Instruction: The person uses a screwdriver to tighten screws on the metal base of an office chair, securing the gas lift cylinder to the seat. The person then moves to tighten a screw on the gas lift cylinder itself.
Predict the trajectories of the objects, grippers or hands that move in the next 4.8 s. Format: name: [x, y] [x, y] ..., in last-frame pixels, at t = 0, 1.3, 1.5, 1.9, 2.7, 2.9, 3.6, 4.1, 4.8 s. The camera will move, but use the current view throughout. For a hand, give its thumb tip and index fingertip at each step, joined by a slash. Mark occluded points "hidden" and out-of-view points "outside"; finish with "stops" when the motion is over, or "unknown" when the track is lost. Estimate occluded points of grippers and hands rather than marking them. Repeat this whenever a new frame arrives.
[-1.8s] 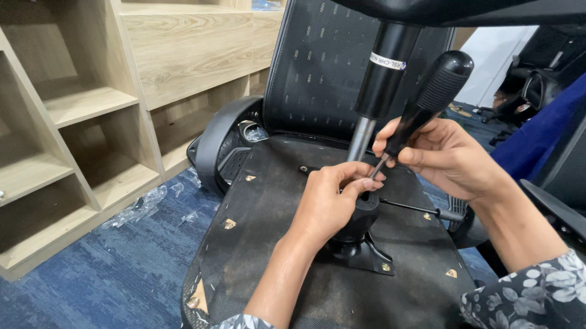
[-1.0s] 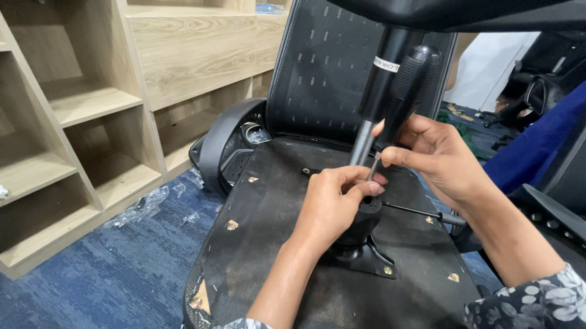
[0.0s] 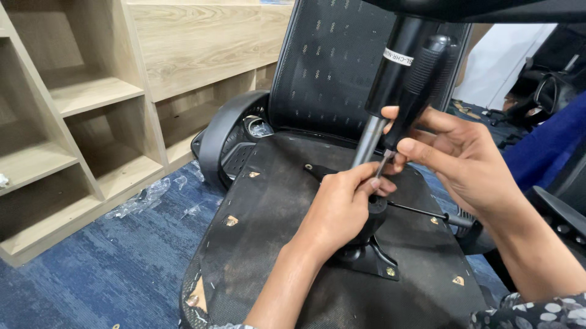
black-handled screwdriver: [409, 108] [433, 116] [419, 115] [432, 123] [421, 107] [419, 107] [433, 113] [432, 110] [438, 112]
left hand: [376, 177]/[392, 167] [383, 193]/[391, 174] [376, 191]/[391, 181] [379, 185]/[387, 173] [378, 184]/[390, 174] [373, 183]/[391, 173] [379, 180]/[392, 173] [382, 180]/[394, 174] [387, 181]/[395, 173]
right hand: [404, 145]/[388, 111] [404, 154]/[410, 117] [413, 151]/[398, 119] [400, 157]/[405, 134] [400, 142]/[398, 114] [409, 148]/[390, 121] [403, 159]/[394, 136] [409, 155]/[397, 121] [420, 157]/[408, 133]

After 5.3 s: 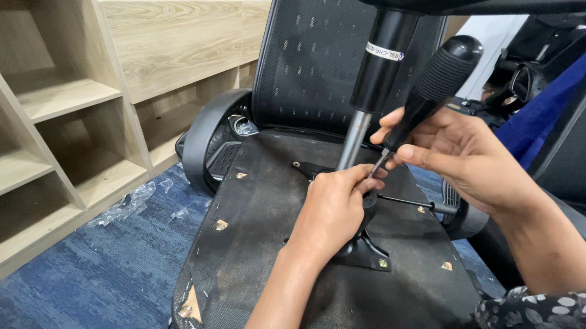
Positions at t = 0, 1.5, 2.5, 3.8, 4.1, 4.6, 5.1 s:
black-handled screwdriver: [419, 108] [400, 112] [402, 110] [392, 109] [413, 107] [405, 108] [406, 108]
right hand: [403, 154]/[392, 126] [387, 154]/[378, 123] [386, 151]/[379, 123] [390, 142]/[370, 123] [392, 139]/[384, 116] [393, 145]/[381, 125] [393, 148]/[381, 118]

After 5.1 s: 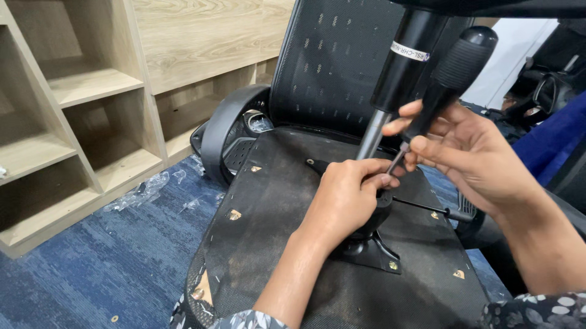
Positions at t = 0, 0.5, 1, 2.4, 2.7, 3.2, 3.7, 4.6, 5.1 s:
black-handled screwdriver: [433, 104] [440, 108] [425, 103] [427, 103] [430, 105] [439, 114] [438, 110] [418, 101] [430, 103]
left hand: [387, 174]/[396, 169] [386, 176]/[395, 170] [390, 174]/[393, 163] [385, 174]/[386, 161] [386, 174]/[386, 164] [389, 176]/[388, 165] [396, 178]/[394, 165] [381, 172]/[387, 160] [402, 180]/[403, 149]
right hand: [417, 145]/[405, 114] [409, 141]/[411, 119] [411, 142]/[400, 115] [411, 136]/[411, 105] [412, 134]/[408, 104] [409, 147]/[403, 125] [409, 146]/[411, 120] [415, 140]/[396, 112] [416, 139]/[407, 107]

